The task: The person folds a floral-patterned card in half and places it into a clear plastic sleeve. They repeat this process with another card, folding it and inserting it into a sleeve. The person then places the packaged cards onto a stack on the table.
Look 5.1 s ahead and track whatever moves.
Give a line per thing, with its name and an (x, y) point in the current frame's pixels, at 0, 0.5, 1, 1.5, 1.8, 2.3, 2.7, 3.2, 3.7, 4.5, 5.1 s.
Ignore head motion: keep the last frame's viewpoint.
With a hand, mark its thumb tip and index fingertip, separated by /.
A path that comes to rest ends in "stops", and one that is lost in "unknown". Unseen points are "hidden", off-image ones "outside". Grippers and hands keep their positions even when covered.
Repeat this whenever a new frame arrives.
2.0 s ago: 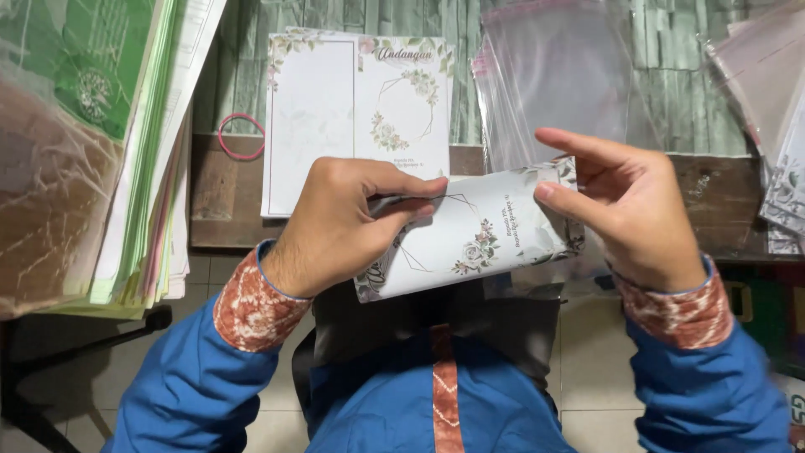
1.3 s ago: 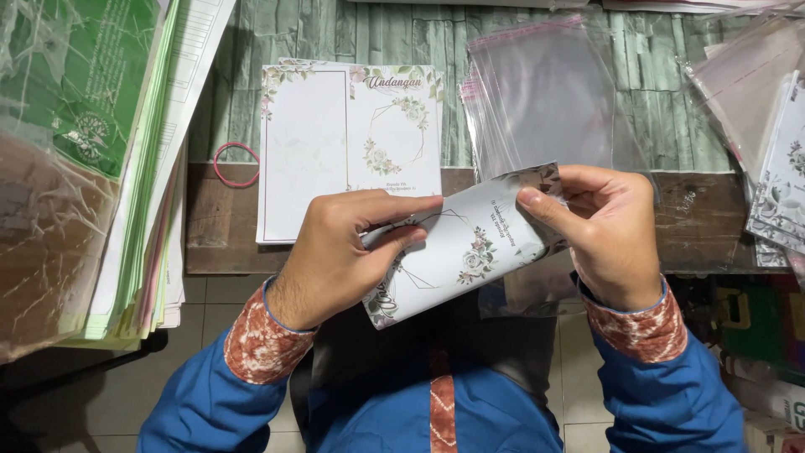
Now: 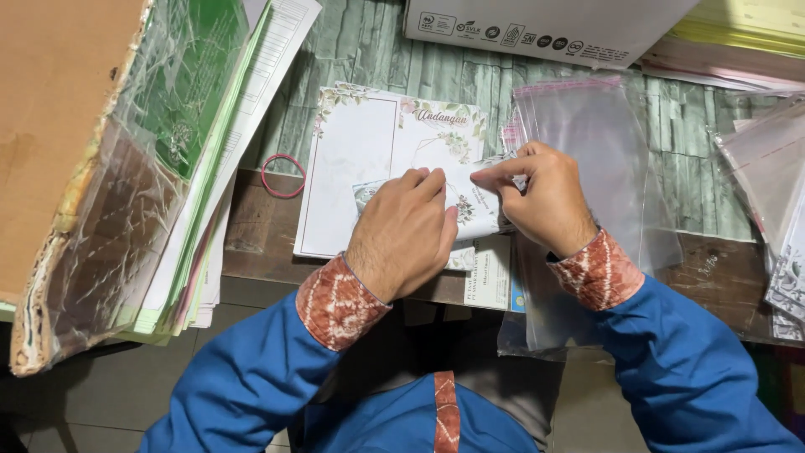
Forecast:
left hand: (449, 215)/(439, 203) (435, 233)/(441, 187) (435, 235)/(444, 183) (436, 235)/(442, 187) (436, 236)/(442, 188) (435, 237)/(443, 187) (435, 236)/(444, 187) (435, 237)/(442, 186) (434, 238)/(442, 187) (435, 237)/(442, 187) (442, 236)/(444, 183)
right hand: (496, 177)/(481, 166) (462, 286)/(443, 239) (462, 286)/(460, 234) (470, 240)/(480, 250) (485, 239)/(493, 251) (486, 238)/(492, 250) (516, 235)/(523, 246) (520, 232)/(526, 244) (501, 232)/(507, 250) (532, 225)/(549, 245) (566, 271)/(551, 251)

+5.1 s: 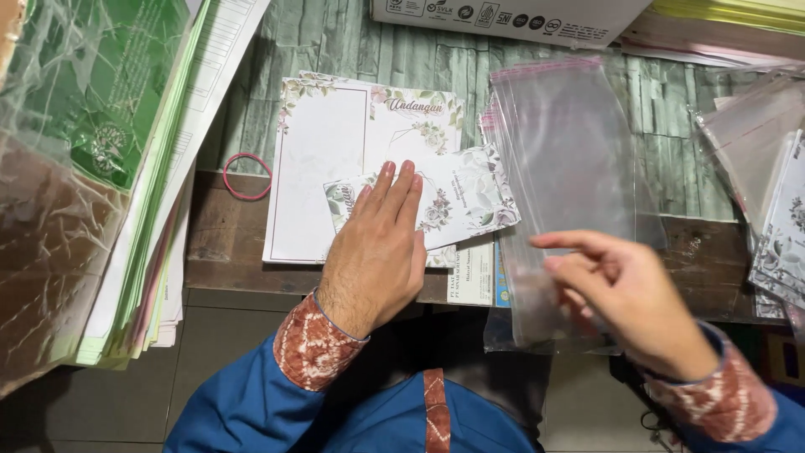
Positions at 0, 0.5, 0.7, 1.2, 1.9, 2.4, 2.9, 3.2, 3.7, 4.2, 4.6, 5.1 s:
folded floral invitation card: (425, 203) (427, 206) (429, 202) (426, 204) (430, 206) (430, 208) (431, 197) (443, 186) (443, 189) (446, 186) (444, 187) (457, 181)
left hand: (420, 235)/(420, 179) (460, 225)/(419, 180) (448, 229)/(420, 179) (437, 233)/(420, 182) (401, 253)/(422, 194) (396, 258)/(423, 198) (453, 234)/(423, 206) (465, 217)/(424, 180) (395, 230)/(350, 191) (403, 278)/(399, 229) (418, 289)/(392, 232) (420, 301)/(379, 237)
right hand: (549, 266)/(533, 245) (475, 236)/(468, 257) (486, 220)/(488, 247) (478, 218)/(479, 265) (480, 216)/(480, 262) (479, 218)/(481, 260) (476, 216)/(476, 258) (480, 213)/(469, 244) (483, 214)/(471, 247) (485, 212)/(473, 247) (484, 214)/(472, 249) (494, 210)/(484, 245)

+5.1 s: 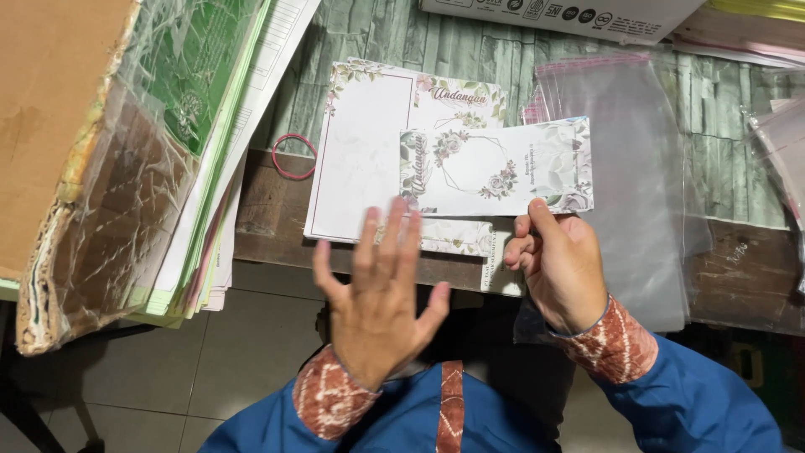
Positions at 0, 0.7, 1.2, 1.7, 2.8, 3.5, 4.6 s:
folded floral invitation card: (497, 169) (486, 172) (477, 278) (521, 337) (519, 345) (509, 335) (519, 332)
left hand: (454, 283)/(420, 217) (443, 277)/(407, 219) (476, 247)/(442, 174) (511, 304)/(511, 258) (505, 317)/(512, 278) (502, 305)/(512, 269) (518, 303)/(516, 271)
right hand: (533, 199)/(520, 233) (511, 199)/(507, 241) (485, 307)/(515, 354) (584, 303)/(603, 291) (531, 299)/(542, 301) (530, 292)/(535, 291) (525, 284)/(528, 285)

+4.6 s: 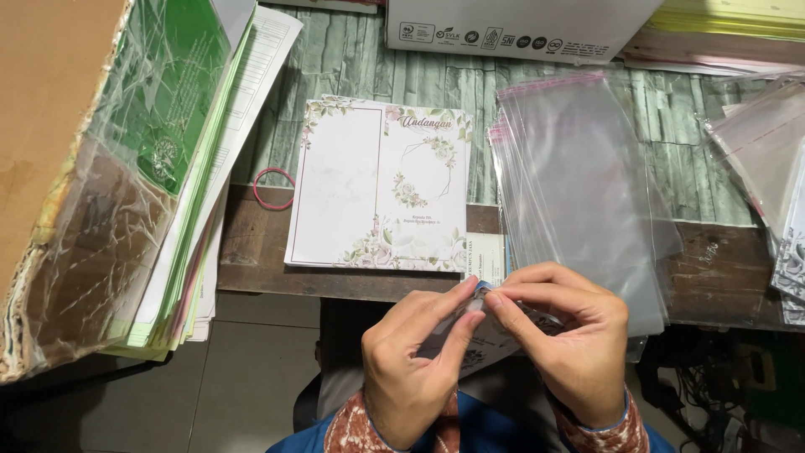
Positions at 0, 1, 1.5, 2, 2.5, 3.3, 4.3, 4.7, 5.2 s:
folded floral invitation card: (484, 342) (477, 351) (475, 350) (474, 350) (459, 343) (466, 350) (474, 373) (486, 356) (492, 348)
left hand: (480, 313)/(475, 282) (474, 314)/(476, 293) (468, 318)/(476, 299) (468, 318)/(474, 298) (439, 294)/(436, 277) (441, 301)/(433, 282) (483, 331)/(489, 314) (453, 356)/(467, 307) (441, 350)/(452, 307)
right hand: (489, 295)/(492, 296) (486, 310)/(490, 308) (484, 314)/(485, 306) (486, 313)/(485, 306) (494, 328)/(492, 304) (520, 312)/(515, 310) (495, 319)/(495, 325) (569, 287)/(568, 294) (591, 281)/(588, 287)

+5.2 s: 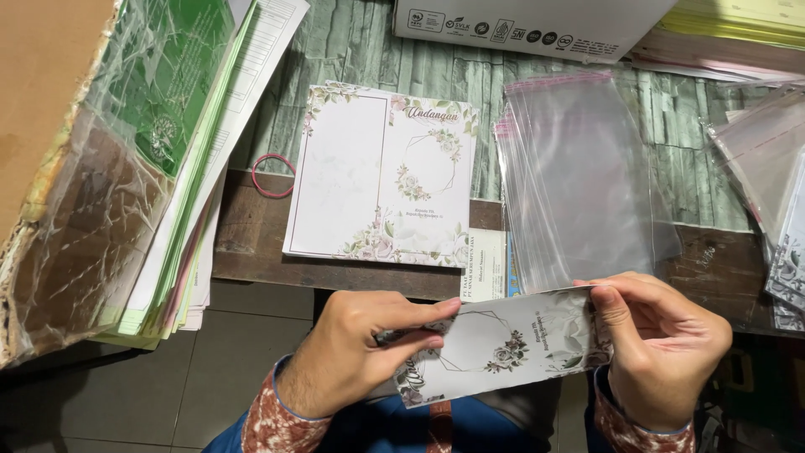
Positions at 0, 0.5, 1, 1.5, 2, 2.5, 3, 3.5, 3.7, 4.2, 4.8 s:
folded floral invitation card: (496, 345) (476, 287) (418, 195) (415, 198) (413, 194) (419, 195) (421, 194) (416, 203) (416, 205) (414, 204) (412, 215)
left hand: (445, 345)/(458, 303) (388, 269)/(417, 240) (354, 186)/(381, 181) (405, 215)/(383, 184) (406, 216)/(383, 183) (407, 201)/(400, 190) (491, 161)/(473, 143) (492, 158)/(486, 142) (491, 159)/(485, 145) (486, 155)/(484, 151) (484, 166)/(479, 163)
right hand: (597, 281)/(594, 286) (575, 225)/(582, 219) (496, 142)/(494, 135) (491, 148)/(489, 142) (442, 220)/(416, 206) (434, 266)/(420, 222) (433, 261)/(424, 230) (486, 229)/(493, 205) (483, 232)/(497, 203) (485, 229)/(492, 205) (395, 303)/(395, 266)

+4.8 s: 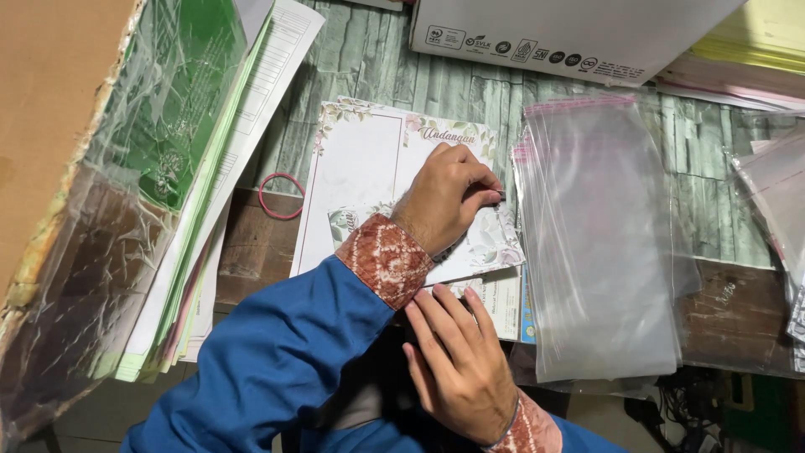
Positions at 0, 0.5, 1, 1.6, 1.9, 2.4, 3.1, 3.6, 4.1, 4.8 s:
folded floral invitation card: (425, 242) (425, 242) (426, 244) (428, 246) (426, 245) (428, 244) (428, 241) (425, 238) (425, 252) (446, 272)
left hand: (503, 194)/(498, 191) (501, 195)/(498, 192) (503, 198)/(500, 194) (502, 199)/(498, 194) (501, 200)/(498, 194) (501, 200)/(498, 194) (509, 192)/(506, 173) (472, 309)/(488, 277) (379, 319)/(383, 295) (452, 378)/(448, 357)
right hand: (409, 342)/(410, 303) (437, 328)/(452, 283) (470, 321)/(482, 276) (494, 270)/(505, 288) (509, 271)/(514, 289) (531, 267)/(544, 287) (516, 260)/(529, 274) (515, 259)/(526, 271) (504, 264)/(545, 290) (513, 335)/(527, 360)

